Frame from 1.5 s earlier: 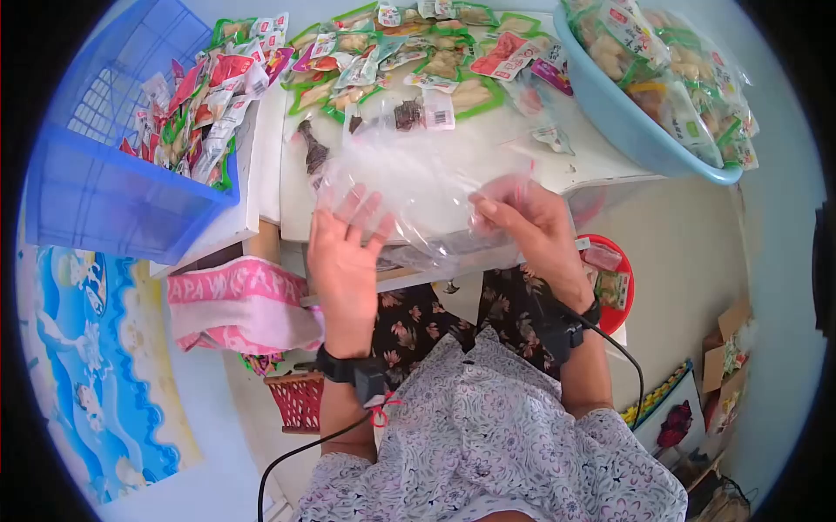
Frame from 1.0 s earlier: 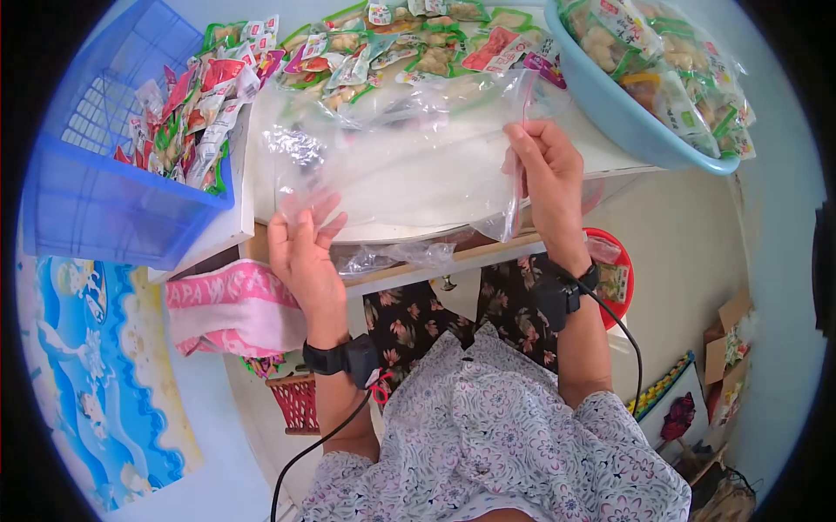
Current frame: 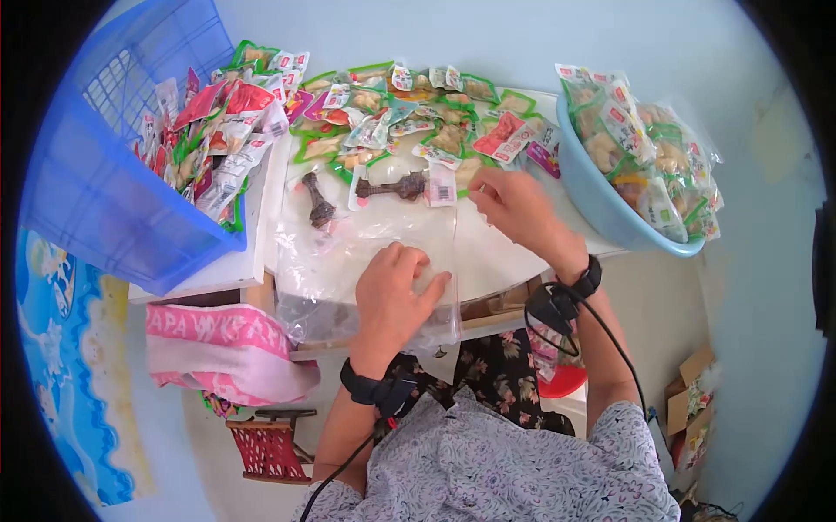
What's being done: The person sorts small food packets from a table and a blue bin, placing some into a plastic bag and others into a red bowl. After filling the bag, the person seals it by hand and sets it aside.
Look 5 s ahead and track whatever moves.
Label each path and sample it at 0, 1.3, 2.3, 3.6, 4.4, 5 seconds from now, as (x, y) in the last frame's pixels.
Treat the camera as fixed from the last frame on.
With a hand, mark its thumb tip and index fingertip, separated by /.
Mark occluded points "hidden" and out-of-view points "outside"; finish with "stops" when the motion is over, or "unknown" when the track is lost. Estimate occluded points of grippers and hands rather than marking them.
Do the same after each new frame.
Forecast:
clear plastic zip bag: (366, 261) (363, 284) stops
clear packet of dark meat: (402, 187) (414, 173) (528, 151) (481, 287) (507, 266) (550, 230)
left hand: (443, 279)/(424, 268) (434, 282)/(424, 267) (533, 404)/(552, 371) (448, 308)/(443, 291) (440, 309)/(434, 293) outside
right hand: (475, 196)/(479, 194) (411, 186)/(430, 167) (532, 135)/(527, 153) (517, 263)/(510, 244) (549, 239)/(539, 236) (593, 248)/(583, 243)

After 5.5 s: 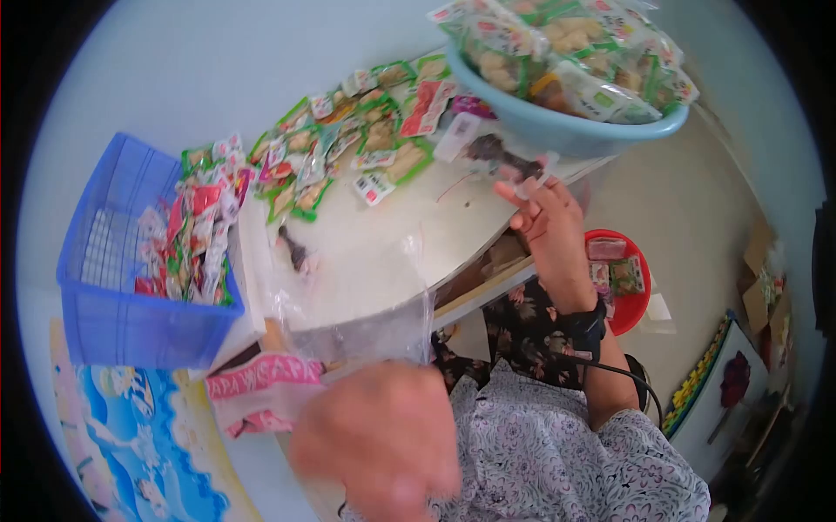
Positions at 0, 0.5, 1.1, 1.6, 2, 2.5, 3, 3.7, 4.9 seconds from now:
clear packet of dark meat: (494, 153) (488, 148) (477, 141) (487, 144) stops
bunch of assorted snack packets: (320, 137) (320, 137) (320, 137) (320, 137) (320, 137) (320, 137) (320, 160) (327, 178) (340, 151)
left hand: (409, 497)/(401, 485) (312, 269)/(297, 254) (378, 267)/(363, 245) (371, 271)/(351, 248) (371, 272)/(349, 248) (370, 272)/(349, 246) (371, 269)/(351, 244) (375, 270)/(353, 247) (357, 275)/(343, 254)
right hand: (536, 175)/(530, 167) (521, 199)/(527, 174) (501, 191)/(497, 174) (367, 219)/(360, 203) (318, 157)/(314, 147) (267, 132)/(263, 125) (283, 131)/(284, 134) (318, 187)/(318, 182) (445, 233)/(438, 219)

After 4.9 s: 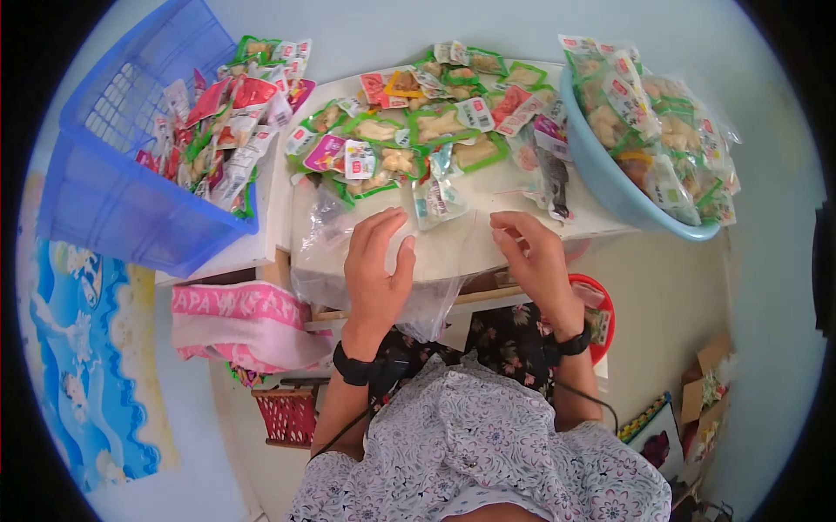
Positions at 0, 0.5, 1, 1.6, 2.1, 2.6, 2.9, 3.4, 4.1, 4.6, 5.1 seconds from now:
clear plastic zip bag: (385, 261) (385, 261) (385, 261) (385, 261) (385, 261) (385, 261) (385, 261) (377, 240) (366, 241) (377, 242) (387, 240)
green-edged snack packet: (398, 163) (398, 163) (398, 163) (398, 163) (390, 168) (512, 206) (526, 245) (529, 247) (531, 249) (526, 246) (532, 254)
pale teal snack packet: (438, 193) (435, 189) (488, 157) (512, 148) stops
left hand: (405, 241)/(402, 215) (401, 246)/(398, 226) (399, 244)/(394, 221) (384, 246)/(373, 221) (382, 250)/(370, 222) (392, 236)/(379, 209) (450, 268)/(439, 248) (459, 281)/(448, 263) (438, 277)/(435, 270) (460, 265)/(456, 262) (468, 256)/(464, 249)
right hand: (502, 236)/(500, 221) (452, 240)/(438, 219) (473, 189)/(468, 164) (501, 174)/(498, 149) (420, 173)/(408, 161) (540, 209)/(541, 218) (551, 251)/(548, 245) (548, 257)/(544, 250) (547, 258)/(543, 248) (541, 260)/(536, 250) (544, 268)/(541, 257)

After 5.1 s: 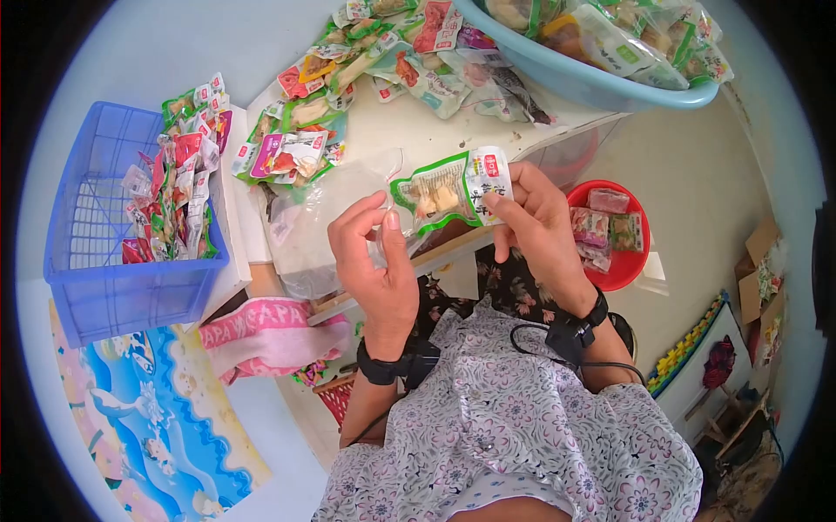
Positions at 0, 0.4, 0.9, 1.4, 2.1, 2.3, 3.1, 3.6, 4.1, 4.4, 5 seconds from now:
clear plastic zip bag: (337, 222) (367, 217) (369, 220) (358, 212) (352, 221) (353, 221) (356, 218) (363, 218) (354, 221) (356, 229) (348, 228)
green-edged snack packet: (452, 189) (443, 175) (399, 187) (347, 192) (337, 203) (337, 199) (340, 203) (343, 203) (340, 205) (338, 207) (331, 201)
green-edged packet of pale chunks: hidden hidden hidden hidden hidden (288, 176) (326, 133) (451, 151) (432, 214) (437, 236) (334, 246)
purple and white snack packet: (281, 158) (281, 158) (281, 158) (281, 158) (281, 158) (268, 139) (311, 134) stops
left hand: (388, 216)/(384, 210) (438, 221)/(433, 212) (423, 212)/(419, 207) (395, 210)/(392, 206) (405, 228)/(398, 215) (404, 232)/(398, 220) (403, 229)/(398, 222) (399, 226)/(395, 223) (394, 215)/(388, 210) (405, 221)/(397, 213) (395, 227)/(390, 219)
right hand: (490, 197)/(487, 185) (477, 183)/(471, 173) (456, 188)/(458, 162) (430, 166)/(422, 167) (292, 182)/(274, 195) (289, 161)/(272, 165) (341, 137)/(346, 110) (477, 134)/(490, 131) (443, 183)/(452, 170) (425, 205)/(424, 198) (387, 222)/(380, 203)

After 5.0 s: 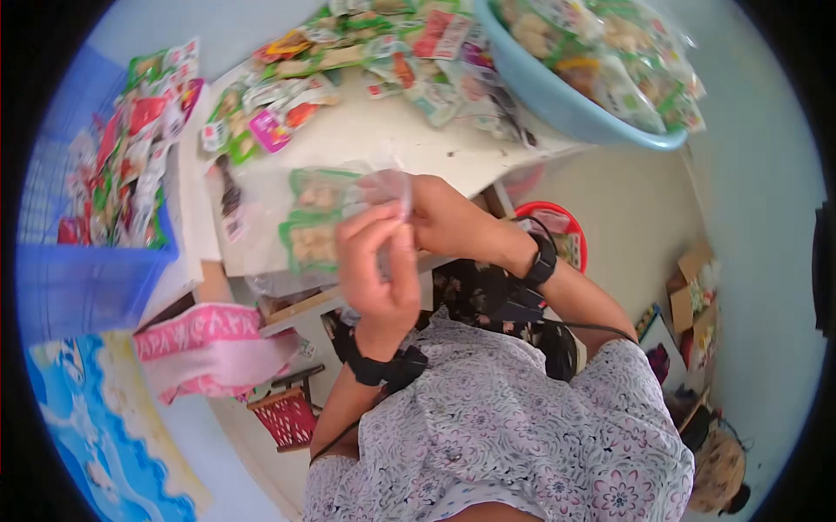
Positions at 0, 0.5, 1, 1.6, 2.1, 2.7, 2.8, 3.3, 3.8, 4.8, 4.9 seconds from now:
clear plastic zip bag: (320, 228) (334, 217) (313, 230) (302, 215) (326, 200) (323, 196) (324, 193) (321, 200) (324, 201) (325, 214) (326, 215)
green-edged snack packet: (332, 192) (342, 187) (324, 197) (288, 190) (312, 182) (313, 175) (314, 172) (311, 178) (310, 183) stops
green-edged packet of pale chunks: (316, 245) (319, 242) (312, 249) (292, 249) (332, 233) (332, 226) (332, 224) (331, 230) (328, 235) (312, 245) (311, 246)
green snack packet with white label: (225, 111) (225, 111) (225, 111) (225, 111) (225, 111) (229, 100) (230, 100) (238, 110) (255, 67) (490, 165) (485, 167)
left hand: (398, 228)/(394, 219) (389, 222)/(388, 212) (411, 232)/(407, 221) (361, 180)/(351, 154) (240, 127)/(227, 106) (230, 113)/(201, 91) (243, 114)/(210, 100) (248, 124)/(216, 123) (250, 95)/(219, 79) (414, 190)/(397, 174) (409, 190)/(398, 182)
right hand: (380, 223)/(372, 202) (563, 232)/(549, 219) (418, 240)/(411, 229) (424, 180)/(407, 163) (426, 173)/(418, 159) (425, 177)/(418, 164) (425, 177)/(418, 164) (420, 178)/(417, 170) (424, 176)/(419, 168) (524, 172)/(515, 164) (519, 172)/(510, 165)

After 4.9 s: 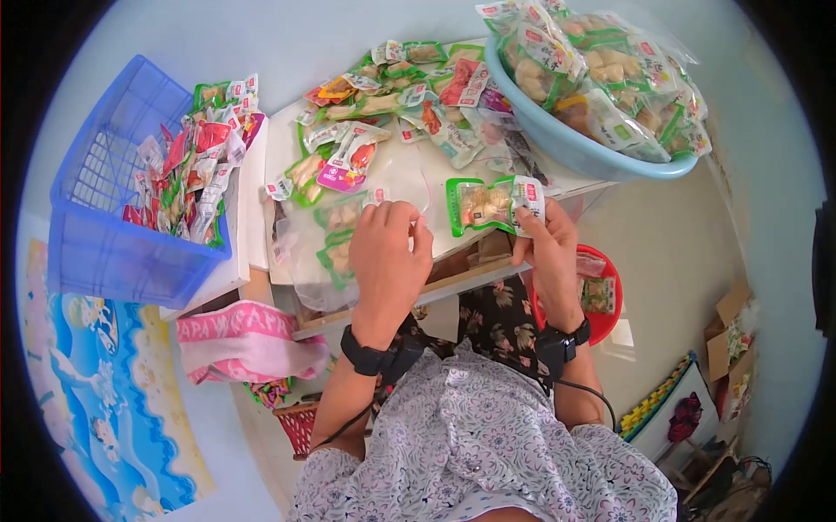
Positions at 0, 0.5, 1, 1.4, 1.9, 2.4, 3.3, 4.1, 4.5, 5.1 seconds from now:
clear plastic zip bag: (353, 238) (341, 238) (328, 242) (320, 248) (338, 242) (367, 228) (375, 219) (378, 221) (355, 251) (353, 250)
green-edged snack packet: (342, 214) (335, 218) (308, 227) (296, 233) hidden hidden hidden hidden hidden hidden
green-edged packet of pale chunks: (338, 261) (332, 262) (323, 267) (315, 270) (324, 274) (346, 267) (344, 260) (351, 257) (335, 275) (335, 275)
green snack packet with white label: (495, 205) (443, 188) (368, 201) (359, 210) (318, 227) (345, 219) (341, 213) (348, 212) (329, 232) (330, 230)
green packet with clear window: hidden hidden hidden hidden hidden hidden (364, 72) (358, 72) (471, 168) (495, 215)
left hand: (423, 222)/(413, 215) (408, 225)/(405, 221) (417, 230)/(411, 223) (403, 235)/(397, 226) (410, 231)/(404, 221) (318, 158)/(316, 152) (361, 80)/(341, 65) (321, 99)/(321, 88) (456, 243)/(452, 229) (442, 226)/(421, 209)
right hand: (522, 208)/(516, 203) (471, 189)/(468, 181) (404, 204)/(394, 196) (398, 214)/(395, 199) (396, 213)/(389, 191) (455, 202)/(452, 191) (453, 206)/(448, 193) (461, 204)/(459, 195) (490, 204)/(476, 195) (520, 218)/(507, 217)

